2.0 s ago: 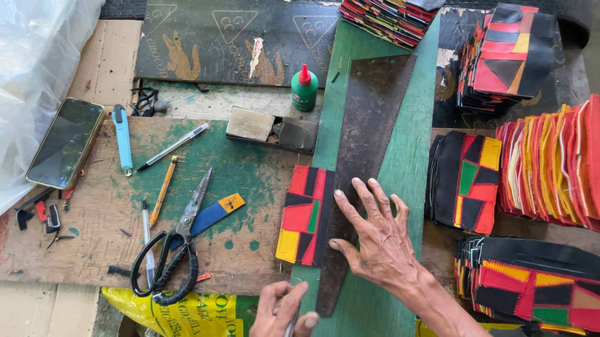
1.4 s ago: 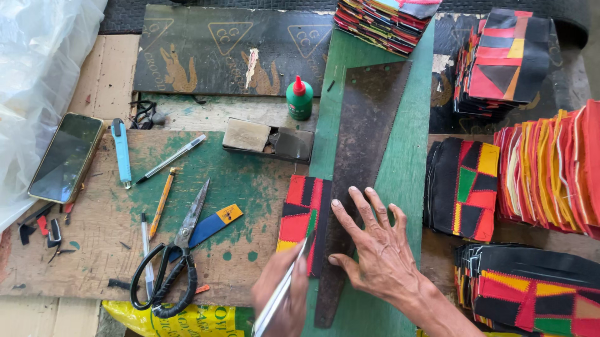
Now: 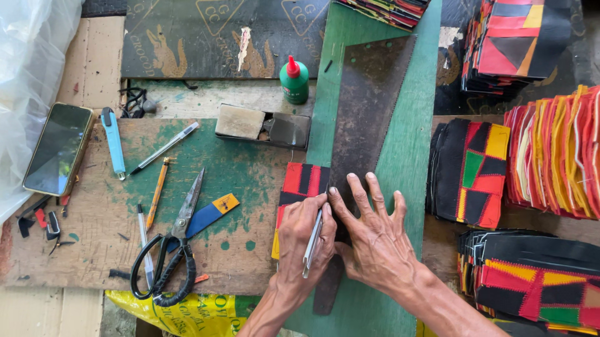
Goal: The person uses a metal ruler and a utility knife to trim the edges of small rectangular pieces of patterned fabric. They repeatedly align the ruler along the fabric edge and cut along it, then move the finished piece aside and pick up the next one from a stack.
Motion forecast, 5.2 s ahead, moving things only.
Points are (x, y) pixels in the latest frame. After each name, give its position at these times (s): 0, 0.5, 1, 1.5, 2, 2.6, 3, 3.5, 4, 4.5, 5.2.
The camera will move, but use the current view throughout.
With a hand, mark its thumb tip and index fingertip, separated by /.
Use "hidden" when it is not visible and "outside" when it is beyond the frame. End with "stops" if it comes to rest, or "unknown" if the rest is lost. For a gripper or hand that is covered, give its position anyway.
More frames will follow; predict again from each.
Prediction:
metal utility knife: (313, 239) (309, 299) (308, 309) (284, 284) (301, 242) (320, 237) (317, 280) (313, 312) (311, 306) (301, 244) (319, 243)
left hand: (328, 211)/(325, 198) (323, 266)/(319, 249) (318, 280)/(316, 263) (305, 246)/(302, 225) (317, 213)/(312, 197) (332, 213)/(328, 201) (328, 246)/(325, 230) (322, 279)/(321, 265) (319, 278)/(318, 263) (318, 213)/(313, 197) (330, 212)/(326, 203)

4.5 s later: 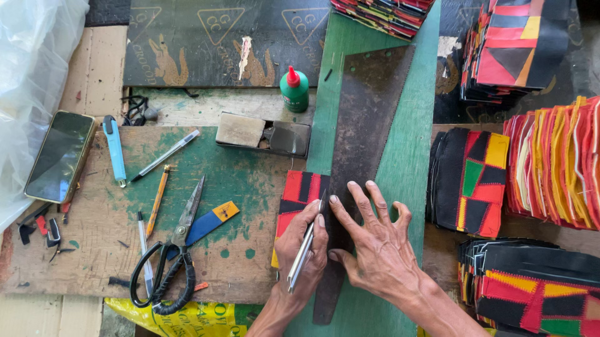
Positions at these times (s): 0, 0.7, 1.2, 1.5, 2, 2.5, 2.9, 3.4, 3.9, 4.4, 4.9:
metal utility knife: (303, 251) (321, 250) (320, 256) (317, 248) (318, 278) (314, 318) (312, 323) (249, 317) (251, 302) (246, 296) (288, 292)
dark saw blade ruler: (361, 156) (359, 158) (360, 152) (360, 155) (362, 155) (362, 155) (359, 160) (366, 160) (382, 159) stops
patchwork fabric piece: (296, 199) (296, 199) (296, 199) (296, 199) (296, 199) (296, 199) (296, 199) (296, 199) (304, 232) (335, 245) (335, 265)
left hand: (320, 220)/(316, 204) (332, 219)/(328, 210) (331, 225)/(326, 208) (332, 219)/(327, 207) (330, 244)/(326, 229) (323, 290)/(322, 272) (321, 290)/(320, 274) (255, 298)/(253, 280) (258, 284)/(254, 270) (256, 277)/(250, 263) (303, 263)/(300, 247)
right hand: (337, 256)/(332, 197) (344, 256)/(333, 197) (344, 254)/(335, 196) (344, 256)/(335, 197) (344, 256)/(336, 196) (337, 256)/(335, 197) (336, 239)/(333, 194) (353, 198)/(344, 179) (317, 211)/(323, 165) (376, 265)/(382, 254) (346, 231)/(351, 212)

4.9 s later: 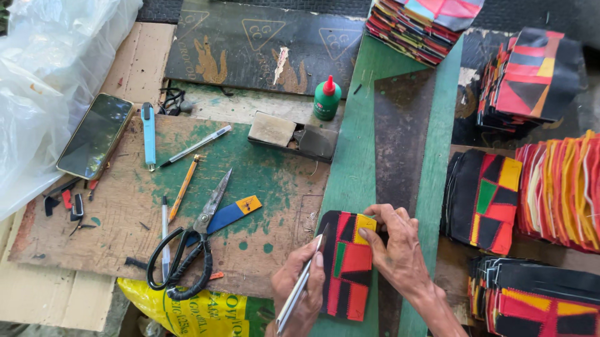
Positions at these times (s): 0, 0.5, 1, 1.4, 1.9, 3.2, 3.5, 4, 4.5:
metal utility knife: (300, 286) (314, 288) (318, 291) (322, 292) (328, 294) (317, 289) (320, 289) (322, 290) (327, 291)
left hand: (317, 259)/(316, 243) (325, 261)/(325, 246) (326, 264)/(328, 247) (329, 266)/(331, 248) (334, 261)/(333, 247) (329, 261)/(327, 249) (331, 262)/(328, 247) (331, 262)/(329, 247) (335, 257)/(333, 245)
right hand: (361, 232)/(367, 215) (368, 230)/(359, 220) (368, 229)/(359, 219) (368, 228)/(359, 219) (367, 230)/(351, 217) stops

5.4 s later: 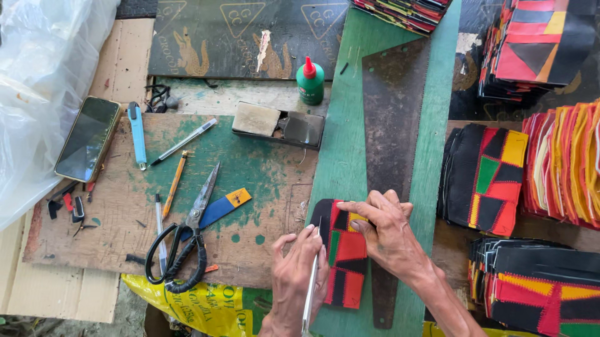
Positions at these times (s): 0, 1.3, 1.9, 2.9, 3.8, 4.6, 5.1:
metal utility knife: (311, 286) (309, 284) (317, 284) (305, 282) (308, 282) (314, 269) (252, 250)
patchwork fabric piece: (342, 254) (342, 254) (343, 254) (343, 252) (344, 253) (345, 251) (401, 263)
left hand: (323, 246)/(323, 234) (322, 252)/(320, 239) (325, 249)/(322, 235) (319, 254)/(317, 240) (323, 252)/(320, 237) (331, 255)/(329, 240) (260, 234)/(254, 223)
right hand: (352, 224)/(339, 207) (354, 224)/(338, 206) (355, 224)/(333, 206) (357, 225)/(337, 204) (357, 224)/(335, 203) (354, 224)/(336, 206) (481, 265)/(482, 239)

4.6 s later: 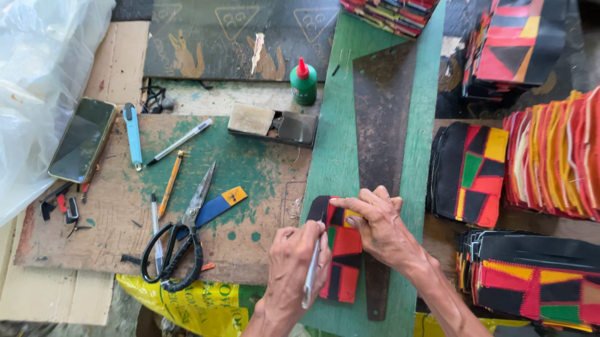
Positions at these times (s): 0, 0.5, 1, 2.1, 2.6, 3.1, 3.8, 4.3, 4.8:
metal utility knife: (312, 265) (248, 250) (274, 222) (264, 240) (244, 247) (249, 242) (240, 252) (246, 295) (343, 278)
dark saw blade ruler: (382, 153) (382, 153) (382, 153) (382, 153) (382, 153) (382, 153) (382, 153) (377, 152) (366, 141)
patchwork fabric piece: (340, 249) (393, 255) (553, 273) stops
patchwork fabric piece: (472, 174) (472, 174) (472, 174) (442, 95) (289, 195) stops
left hand: (328, 251)/(327, 236) (257, 234)/(251, 224) (278, 217)/(274, 203) (269, 227)/(266, 216) (253, 225)/(254, 217) (261, 217)/(265, 208) (253, 227)/(256, 218) (253, 254)/(258, 237) (336, 273)/(328, 252)
right hand: (350, 222)/(332, 204) (471, 255)/(471, 231) outside (485, 91)/(503, 53) (374, 239)/(374, 220) (323, 247)/(334, 209) (369, 227)/(405, 187) (372, 216)/(406, 181) (366, 218)/(390, 184)

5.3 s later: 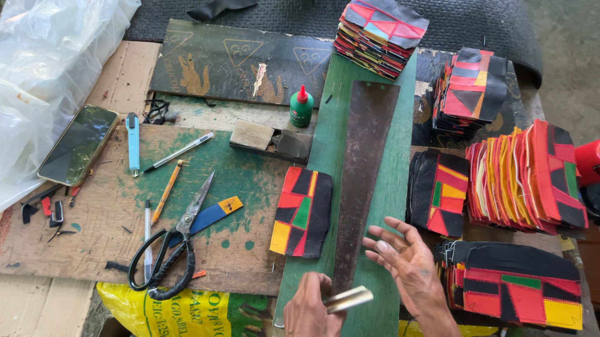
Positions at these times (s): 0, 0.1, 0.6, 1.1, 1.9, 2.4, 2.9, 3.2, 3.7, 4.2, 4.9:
metal utility knife: (337, 303) (332, 310) (320, 313) (316, 328) (316, 333) (315, 333) (314, 333) (314, 334) (269, 303) (286, 316) (297, 233)
dark saw blade ruler: (361, 170) (360, 174) (347, 170) (345, 169) (344, 170) (343, 170) (343, 169) (343, 170) (342, 167) (339, 164) (347, 157)
left hand: (343, 302)/(325, 279) (337, 296)/(318, 272) (315, 321)/(311, 283) (321, 312)/(305, 285) (319, 314)/(306, 287) (318, 312)/(306, 287) (318, 313)/(306, 285) (318, 317)/(307, 288) (288, 294)/(281, 269) (291, 301)/(288, 291) (313, 210)/(310, 195)
right hand: (380, 243)/(386, 220) (369, 239)/(377, 212) (330, 218)/(333, 190) (332, 219)/(332, 191) (333, 217)/(329, 191) (330, 221)/(327, 193) (326, 228)/(325, 193) (319, 244)/(323, 191) (319, 243)/(325, 196) (322, 246)/(322, 191) (325, 238)/(325, 189)

